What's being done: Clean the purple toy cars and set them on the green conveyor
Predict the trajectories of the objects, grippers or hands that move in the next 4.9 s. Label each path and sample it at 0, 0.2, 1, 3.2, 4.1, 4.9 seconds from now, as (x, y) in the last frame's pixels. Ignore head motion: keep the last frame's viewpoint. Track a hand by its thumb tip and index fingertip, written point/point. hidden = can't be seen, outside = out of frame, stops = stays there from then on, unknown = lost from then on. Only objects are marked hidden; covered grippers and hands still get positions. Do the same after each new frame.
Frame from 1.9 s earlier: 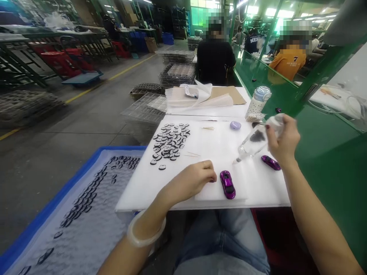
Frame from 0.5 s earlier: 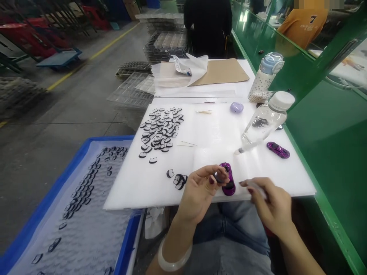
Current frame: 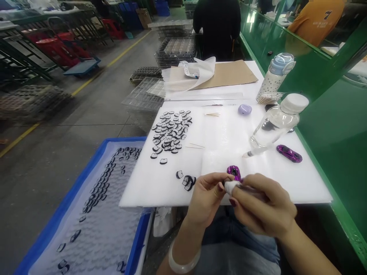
purple toy car: (233, 174) (233, 174) (236, 179) (256, 217) (269, 174) hidden
purple toy car: (312, 117) (312, 117) (312, 117) (312, 117) (312, 117) (324, 123)
white wiping cloth: (235, 187) (234, 182) (255, 190) (277, 167) (279, 161) (279, 161)
small black toy windshield: (224, 183) (226, 186) (238, 188) hidden hidden hidden
left hand: (227, 186)/(230, 178) (230, 186)/(230, 179) (239, 191)/(242, 183) (253, 209)/(250, 180) (230, 176)/(233, 162) (241, 183)/(242, 164)
right hand: (241, 194)/(231, 192) (240, 189)/(232, 185) (247, 186)/(245, 184) (279, 171)/(278, 168) (276, 182)/(284, 170) (321, 123)/(327, 124)

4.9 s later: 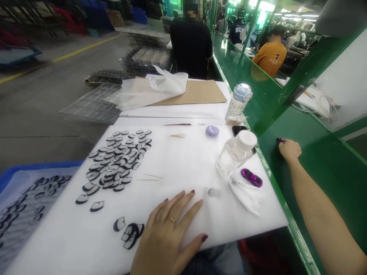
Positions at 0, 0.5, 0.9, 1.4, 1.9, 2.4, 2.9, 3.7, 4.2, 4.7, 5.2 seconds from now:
purple toy car: (280, 141) (262, 201) (173, 244) (187, 243) (186, 239) (187, 238) (189, 238) (191, 236) (180, 239) (182, 233) (182, 233)
white wiping cloth: (247, 196) (247, 196) (247, 196) (247, 196) (247, 196) (247, 196) (247, 196) (237, 191) (233, 188) (249, 201) (233, 254)
plastic syringe: (213, 192) (213, 192) (216, 191) (216, 228) (230, 233) (229, 237) (228, 265) (237, 215) (190, 188) stops
small black toy windshield: hidden hidden hidden hidden hidden hidden hidden hidden hidden (131, 231) (125, 258)
left hand: (198, 227)/(201, 201) (205, 239)/(201, 206) (186, 237)/(186, 223) (199, 250)/(195, 217) (200, 249)/(195, 218) (199, 248)/(195, 219) (199, 245)/(196, 219) (205, 252)/(195, 222) (183, 264)/(179, 230) (129, 234)/(133, 220) (123, 251)/(129, 251)
right hand: (277, 141)/(282, 142) (269, 210)/(262, 195) (210, 201)/(214, 190) (213, 235)/(202, 217) (269, 226)/(232, 243) (268, 237)/(229, 249) outside/(226, 271) (214, 205)/(208, 230) (235, 182)/(237, 183) (255, 184)/(256, 180) (216, 254)/(219, 256)

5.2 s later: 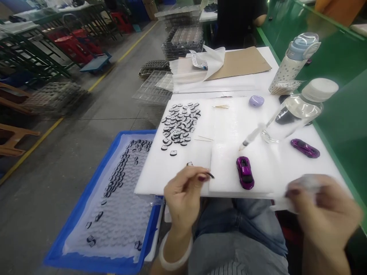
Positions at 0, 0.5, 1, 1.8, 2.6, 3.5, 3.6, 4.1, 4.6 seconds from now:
white wiping cloth: (298, 192) (257, 188) (246, 179) (272, 175) (263, 179) (264, 182) (264, 183) (264, 182) (265, 178)
small black toy windshield: (209, 175) (249, 185) (236, 185) (248, 180) stops
left hand: (206, 171)/(211, 171) (246, 181)/(250, 176) (240, 183)/(242, 175) (246, 186)/(249, 178) (243, 180)/(250, 168) (242, 175)/(245, 167) (242, 175)/(245, 167) (242, 174)/(246, 167) (247, 185)/(252, 165)
right hand: (277, 193)/(282, 192) (254, 187)/(257, 192) (252, 190)/(245, 185) (276, 177)/(270, 177) (257, 180)/(256, 178) (254, 179)/(257, 179) (254, 178)/(257, 178) (254, 178)/(258, 180) (263, 181)/(260, 178)

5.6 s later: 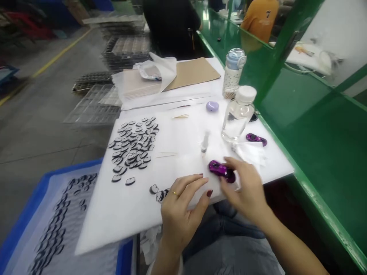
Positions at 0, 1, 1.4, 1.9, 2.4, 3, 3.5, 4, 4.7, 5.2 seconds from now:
purple toy car: (221, 171) (323, 175) (323, 175) (323, 175) (323, 175) hidden hidden hidden hidden hidden
purple toy car: (256, 139) (216, 185) (206, 194) (211, 190) (208, 189) (209, 189) (208, 190) (208, 191) (200, 175) (200, 175)
white wiping cloth: (251, 154) (251, 154) (251, 154) (251, 154) (251, 154) (251, 154) (251, 154) (251, 154) (245, 149) (256, 162)
plastic syringe: (205, 143) (205, 143) (209, 144) (251, 169) (243, 166) (244, 178) (253, 193) (256, 175) (211, 150) (211, 150)
left hand: (208, 190)/(209, 181) (212, 191)/(214, 170) (214, 205)/(210, 183) (221, 204)/(208, 179) (219, 201)/(208, 178) (218, 201)/(208, 180) (220, 201)/(208, 179) (223, 203)/(210, 181) (157, 201)/(162, 192) (145, 195)/(150, 184)
right hand: (232, 174)/(234, 158) (231, 186)/(218, 180) (203, 149)/(203, 153) (285, 164)/(243, 186) (268, 151)/(240, 181) (263, 175)/(241, 191) (264, 194)/(248, 200) (227, 160)/(228, 180) (243, 143)/(243, 143) unknown

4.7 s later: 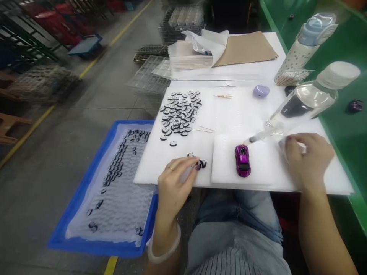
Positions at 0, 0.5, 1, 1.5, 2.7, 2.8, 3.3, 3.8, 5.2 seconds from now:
clear plastic bottle with white cap: (307, 102) (307, 102) (307, 102) (307, 102) (307, 102) (307, 102) (307, 102) (307, 102) (347, 94)
white wiping cloth: (290, 147) (303, 164) (326, 192) (276, 172) (246, 167) (247, 172) (263, 166) (252, 178) (337, 120)
small black toy windshield: (190, 155) (190, 155) (190, 157) (239, 163) (240, 172) (241, 173) (245, 170) (244, 172) (240, 169)
left hand: (194, 167)/(200, 161) (184, 159)/(188, 151) (189, 155)/(194, 154) (241, 164)/(246, 157) (247, 173)/(245, 167) (247, 172)/(245, 165) (245, 176)/(243, 165) (248, 174)/(245, 167) (238, 168)/(244, 165)

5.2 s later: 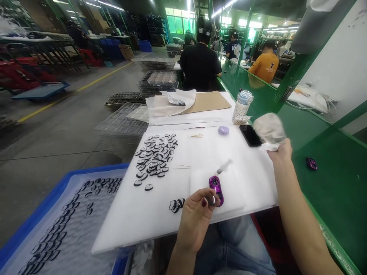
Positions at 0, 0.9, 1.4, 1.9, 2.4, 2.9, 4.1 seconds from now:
clear plastic bottle with white cap: (270, 130) (249, 139) stops
white wiping cloth: (271, 146) (216, 193) (220, 203) (236, 188) (231, 189) (230, 192) (229, 195)
small black toy windshield: (210, 199) (210, 199) (212, 200) (213, 200) (217, 196) (217, 195) (221, 198)
left hand: (208, 198)/(214, 194) (208, 200)/(211, 194) (213, 200)/(216, 195) (215, 201)/(215, 194) (216, 201)/(221, 190) (213, 195)/(217, 183) (217, 204)/(214, 186)
right hand: (283, 124)/(275, 126) (222, 198)/(216, 198) (227, 207)/(217, 209) (243, 191)/(236, 192) (228, 188)/(223, 188) (226, 193)/(222, 192) (226, 200)/(221, 197)

